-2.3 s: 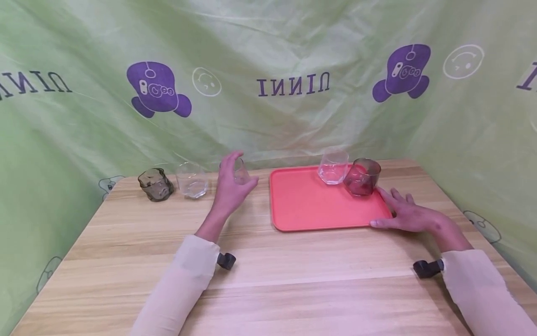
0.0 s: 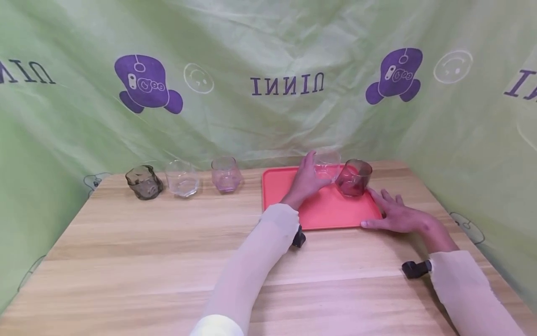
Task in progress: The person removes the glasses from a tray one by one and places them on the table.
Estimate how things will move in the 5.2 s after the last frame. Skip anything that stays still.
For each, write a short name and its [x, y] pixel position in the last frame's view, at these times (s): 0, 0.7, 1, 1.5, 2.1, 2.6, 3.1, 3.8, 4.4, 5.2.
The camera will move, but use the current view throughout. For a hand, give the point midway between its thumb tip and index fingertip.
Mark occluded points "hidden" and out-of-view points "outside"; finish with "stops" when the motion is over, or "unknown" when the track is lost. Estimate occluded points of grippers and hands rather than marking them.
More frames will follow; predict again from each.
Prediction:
clear faceted glass: [326, 168] [327, 168] [328, 168] [326, 169] [322, 173] [317, 176] [301, 182] [266, 190] [229, 194] [185, 196]
left hand: [325, 164] [327, 164] [327, 164] [325, 164] [324, 169] [319, 174] [303, 181] [268, 190] [231, 193] [188, 196]

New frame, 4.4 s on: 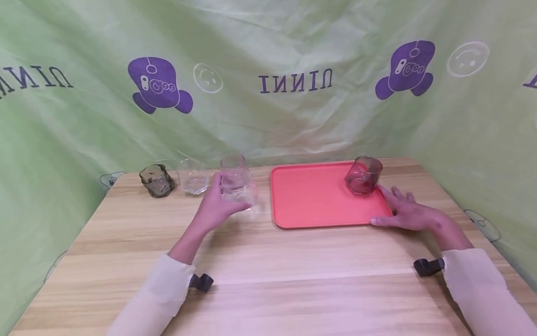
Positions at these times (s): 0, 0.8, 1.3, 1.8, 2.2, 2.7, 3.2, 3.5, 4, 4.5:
clear faceted glass: [238, 191] [196, 194] [177, 199] [164, 199] stops
left hand: [240, 191] [199, 194] [176, 197] [163, 198] [160, 199] [159, 199] [158, 198] [157, 198] [155, 197] [149, 187]

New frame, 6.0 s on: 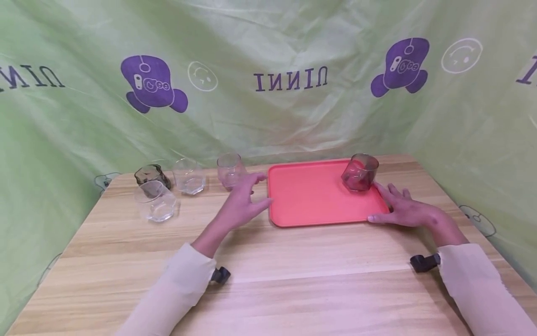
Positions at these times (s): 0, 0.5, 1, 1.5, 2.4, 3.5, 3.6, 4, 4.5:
left hand: [270, 189] [306, 186] [331, 187] [347, 183] [356, 174] [364, 172] stops

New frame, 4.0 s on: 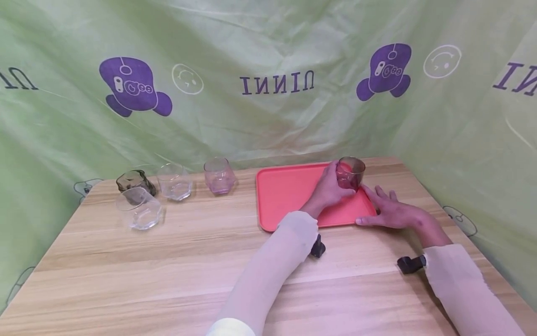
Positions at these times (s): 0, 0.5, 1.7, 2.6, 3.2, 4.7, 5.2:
smoky brown faceted glass: [349, 175] [349, 175] [317, 179] [263, 192] [220, 200] [187, 204] [188, 205]
left hand: [349, 175] [349, 176] [319, 181] [263, 196] [221, 203] [186, 205] [187, 205]

